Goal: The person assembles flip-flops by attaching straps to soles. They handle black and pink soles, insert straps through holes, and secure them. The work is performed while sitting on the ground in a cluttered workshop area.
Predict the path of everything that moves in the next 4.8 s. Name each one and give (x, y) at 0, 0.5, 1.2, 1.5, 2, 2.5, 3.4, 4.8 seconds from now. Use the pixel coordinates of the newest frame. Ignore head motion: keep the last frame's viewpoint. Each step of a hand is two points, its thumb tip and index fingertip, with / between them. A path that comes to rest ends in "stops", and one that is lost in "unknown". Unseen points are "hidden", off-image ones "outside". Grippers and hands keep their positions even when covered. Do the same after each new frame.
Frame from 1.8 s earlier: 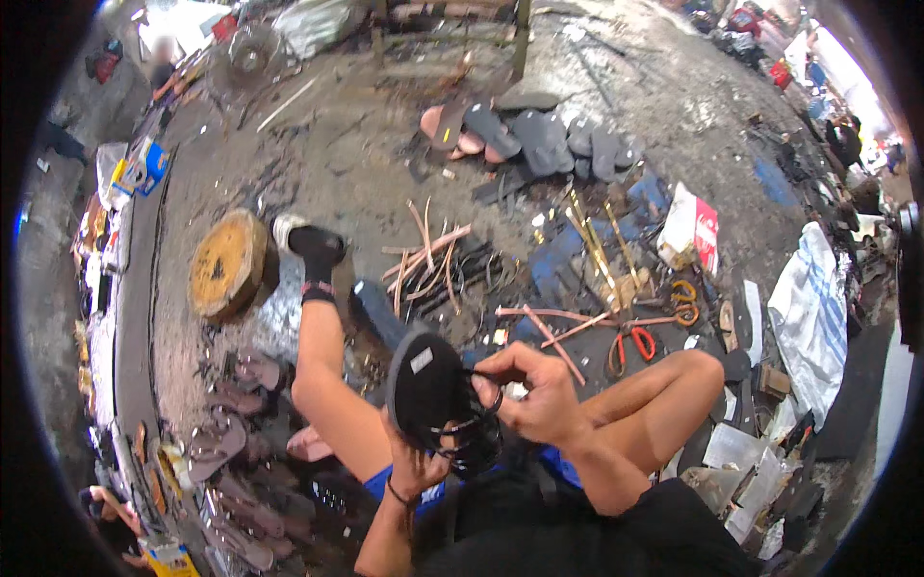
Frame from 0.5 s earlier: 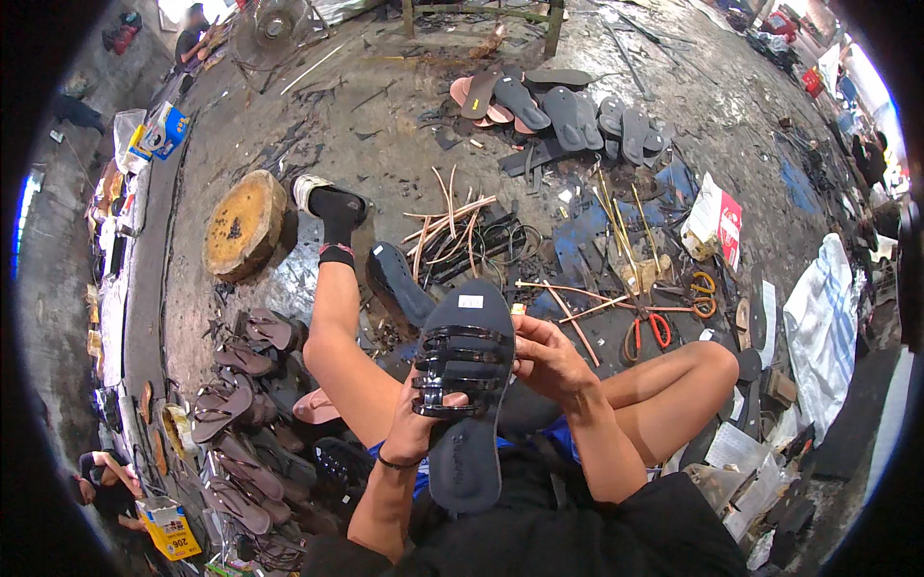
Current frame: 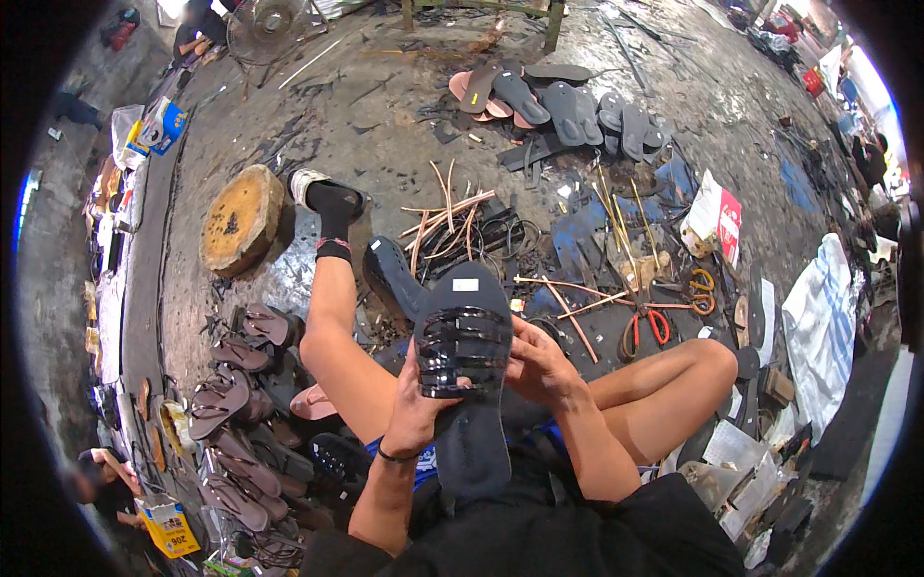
black sandal with glossy straps: (468, 378) (476, 367) (359, 385) (333, 506) (344, 496) stops
black sole with white sticker: (396, 280) (396, 280) (396, 280) (396, 280) (355, 321) (472, 362) stops
glossy black multi-band strap: (478, 235) (478, 235) (478, 235) (478, 235) (478, 235) (478, 235) (497, 311) (506, 325)
left hand: (469, 386)/(442, 330) (479, 377)/(446, 319) (375, 380)/(322, 352) (332, 507)/(288, 511) (361, 330)/(335, 316) (472, 356)/(446, 341) (450, 314)/(456, 302) (463, 334)/(425, 307)
right hand: (508, 338)/(483, 312) (509, 353)/(479, 327) (474, 312)/(466, 297) (438, 291)/(443, 274) (397, 362)/(395, 325) (505, 199)/(506, 196) (507, 301)/(492, 295) (513, 291)/(503, 276)

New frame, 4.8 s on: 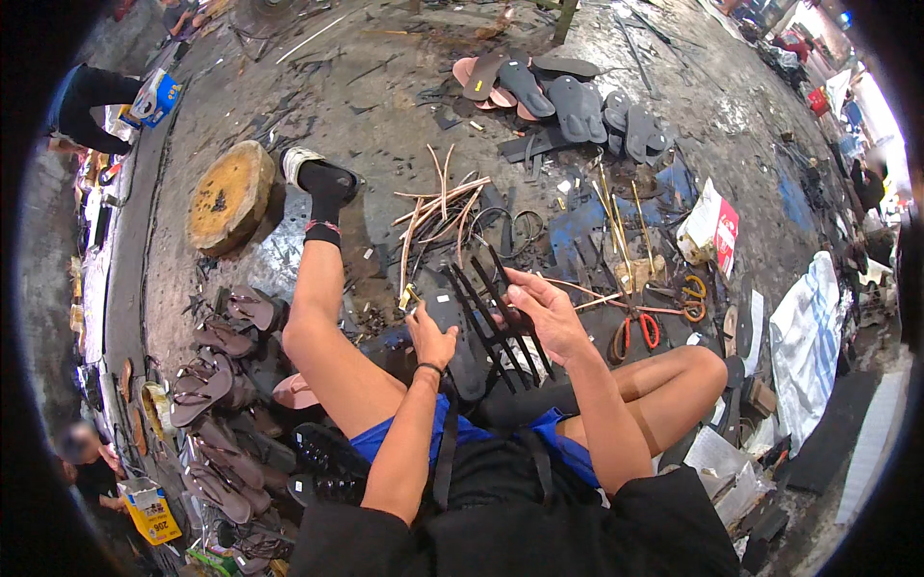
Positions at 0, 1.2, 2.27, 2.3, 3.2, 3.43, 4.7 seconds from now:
black sole with white sticker: (459, 351) (449, 388) (451, 396) (450, 397) (425, 390) stops
glossy black multi-band strap: (498, 320) (468, 429) (456, 433) (456, 434) (422, 427) (426, 429) (447, 435)
left hand: (454, 327)/(416, 297) (455, 410)/(428, 367) (449, 425)/(430, 378) (450, 426)/(431, 379) (439, 418)/(397, 373) (434, 416)/(394, 373) (439, 416)/(403, 379)
right hand: (512, 289)/(502, 273) (454, 401)/(461, 395) (454, 404)/(458, 397) (455, 406)/(458, 400) (418, 423)/(418, 410) (421, 420)/(424, 410) (433, 409)/(441, 407)

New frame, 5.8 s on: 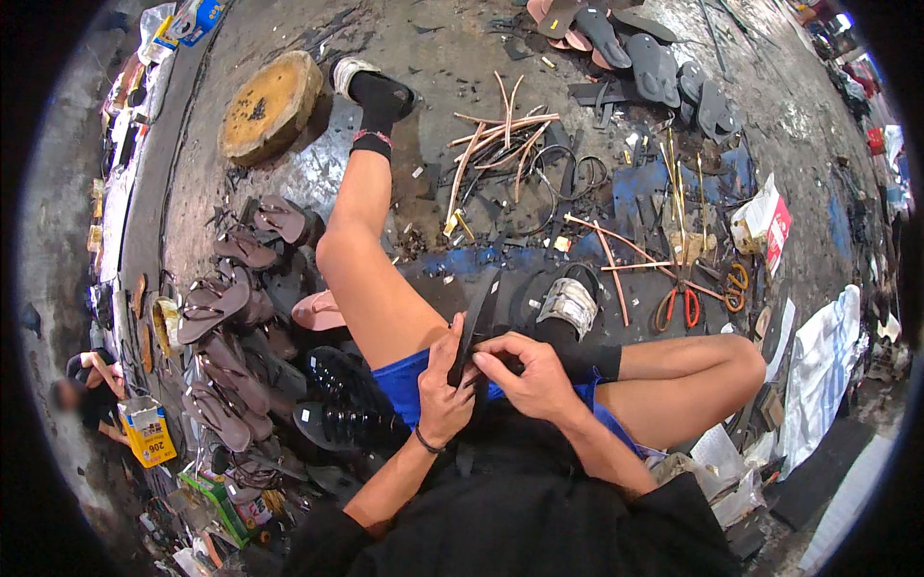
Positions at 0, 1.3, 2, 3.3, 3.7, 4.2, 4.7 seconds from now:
black sole with white sticker: (472, 332) (460, 334) (472, 336) (470, 339) (470, 340) (473, 340) (493, 290)
glossy black multi-band strap: (494, 353) (486, 345) (497, 339) (503, 331) (505, 332) (507, 332) (491, 251)
left hand: (475, 364)/(457, 316) (471, 368)/(435, 311) (483, 371)/(450, 315) (480, 376)/(448, 326) (472, 378)/(451, 328) (474, 381)/(455, 327) (485, 307)/(443, 258)
right hand: (479, 361)/(479, 353) (470, 361)/(476, 359) (470, 361)/(494, 342) (468, 378)/(474, 371) (473, 373)/(479, 365) (474, 372)/(479, 368) (508, 320)/(526, 283)

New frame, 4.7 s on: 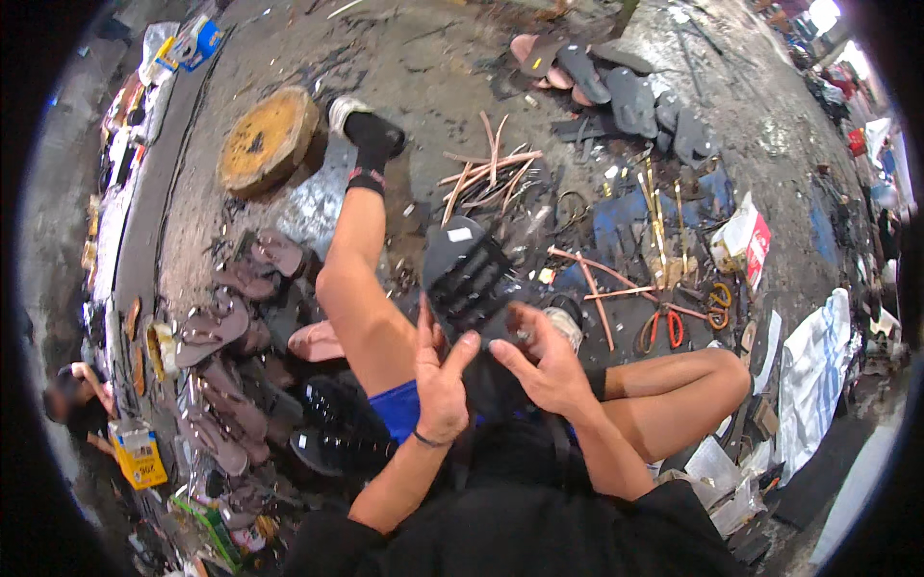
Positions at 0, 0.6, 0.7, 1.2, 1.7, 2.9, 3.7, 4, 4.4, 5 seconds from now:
black sole with white sticker: (479, 320) (498, 306) (497, 304) (488, 314) (490, 312) (480, 290) (468, 289) (484, 293) (482, 304) (477, 309)
glossy black multi-band strap: (476, 284) (548, 251) (550, 256) (535, 267) (530, 256) (535, 267) (519, 266) (548, 314) (554, 336) (548, 354)
left hand: (472, 336)/(432, 292) (457, 326)/(450, 280) (453, 322)/(448, 278) (427, 288)/(430, 261) (437, 305)/(435, 266) (490, 311)/(444, 266) (479, 313)/(428, 268) (492, 327)/(440, 279) (493, 340)/(449, 298) (483, 345)/(451, 314)
right hand: (494, 346)/(510, 312) (520, 336)/(518, 308) (519, 337)/(518, 307) (514, 349)/(511, 317) (514, 347)/(515, 311) (536, 306)/(536, 272) (589, 271)/(611, 242) (545, 315)/(542, 290) (537, 307)/(553, 305) (526, 313)/(538, 307)

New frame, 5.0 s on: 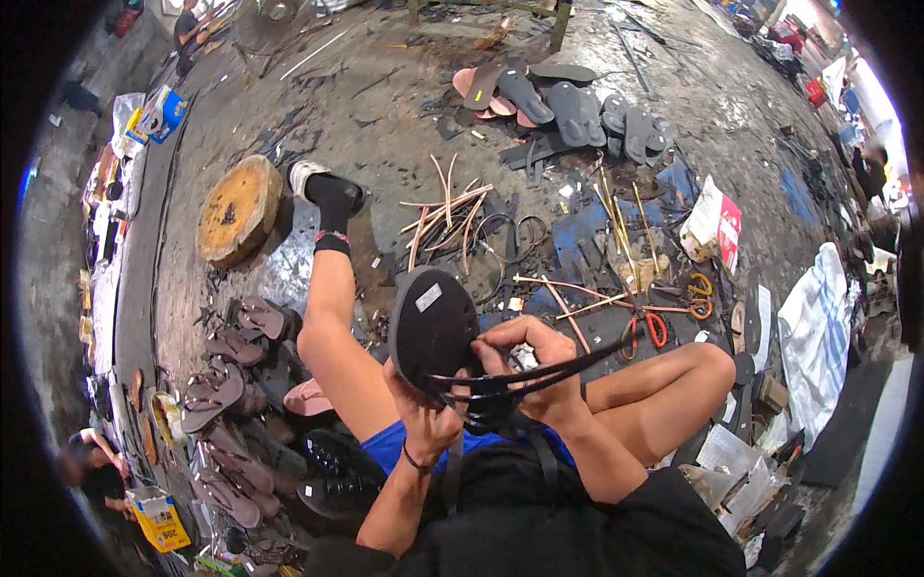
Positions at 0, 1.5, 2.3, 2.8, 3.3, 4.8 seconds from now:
black sole with white sticker: (442, 349) (441, 357) (448, 365) (450, 364) (424, 357) (447, 374)
glossy black multi-band strap: (513, 382) (495, 388) (503, 411) (496, 401) (455, 363) (458, 384)
left hand: (455, 382)/(416, 358) (453, 393)/(419, 363) (465, 393)/(430, 366) (464, 394)/(425, 363) (436, 389)/(428, 371) (454, 391)/(419, 347)
right hand: (481, 348)/(491, 341) (509, 346)/(516, 324) (491, 364)/(499, 348) (482, 352)/(492, 345) (536, 326)/(566, 294) (486, 339)/(481, 317)

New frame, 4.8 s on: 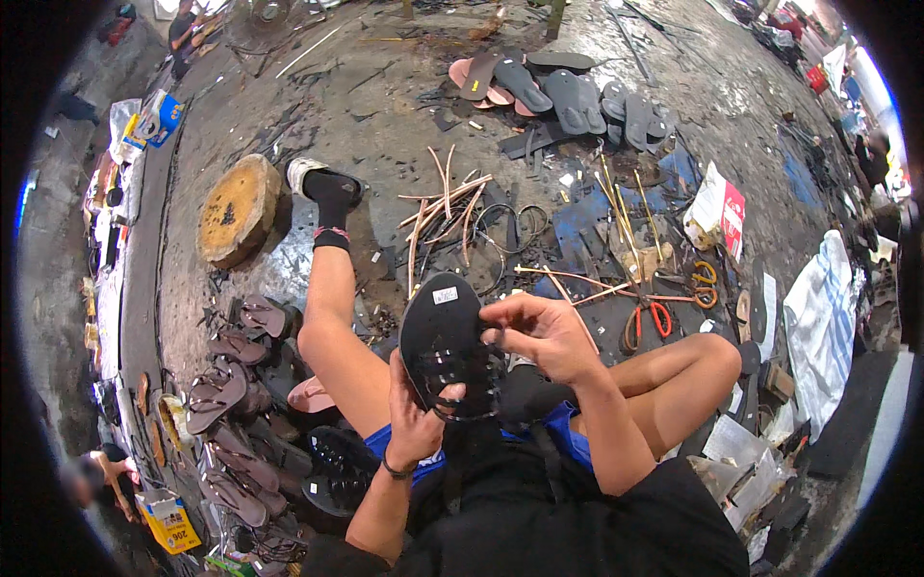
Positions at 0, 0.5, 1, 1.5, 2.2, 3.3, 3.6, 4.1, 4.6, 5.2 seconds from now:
black sole with white sticker: (450, 368) (467, 383) (469, 375) (469, 357) (464, 360) (438, 371) (350, 373) (339, 366) (294, 373) hidden
glossy black multi-band strap: (462, 378) (463, 357) (465, 346) (456, 310) (454, 325) (406, 327) (331, 348) (307, 340) (292, 358) hidden
left hand: (458, 384)/(422, 340) (471, 389)/(448, 333) (471, 387)/(443, 323) (464, 345)/(444, 312) (465, 362)/(434, 316) (404, 364)/(428, 328) (352, 362)/(392, 308) (324, 360)/(303, 353) (304, 383)/(267, 382) (468, 132)/(443, 127)
right hand: (490, 332)/(484, 310) (509, 333)/(491, 319) (505, 341)/(484, 310) (496, 324)/(481, 297) (499, 332)/(479, 311) (487, 341)/(466, 310) (464, 338)/(453, 317) (475, 318)/(469, 299) (508, 275)/(509, 263) (559, 126)/(579, 118)

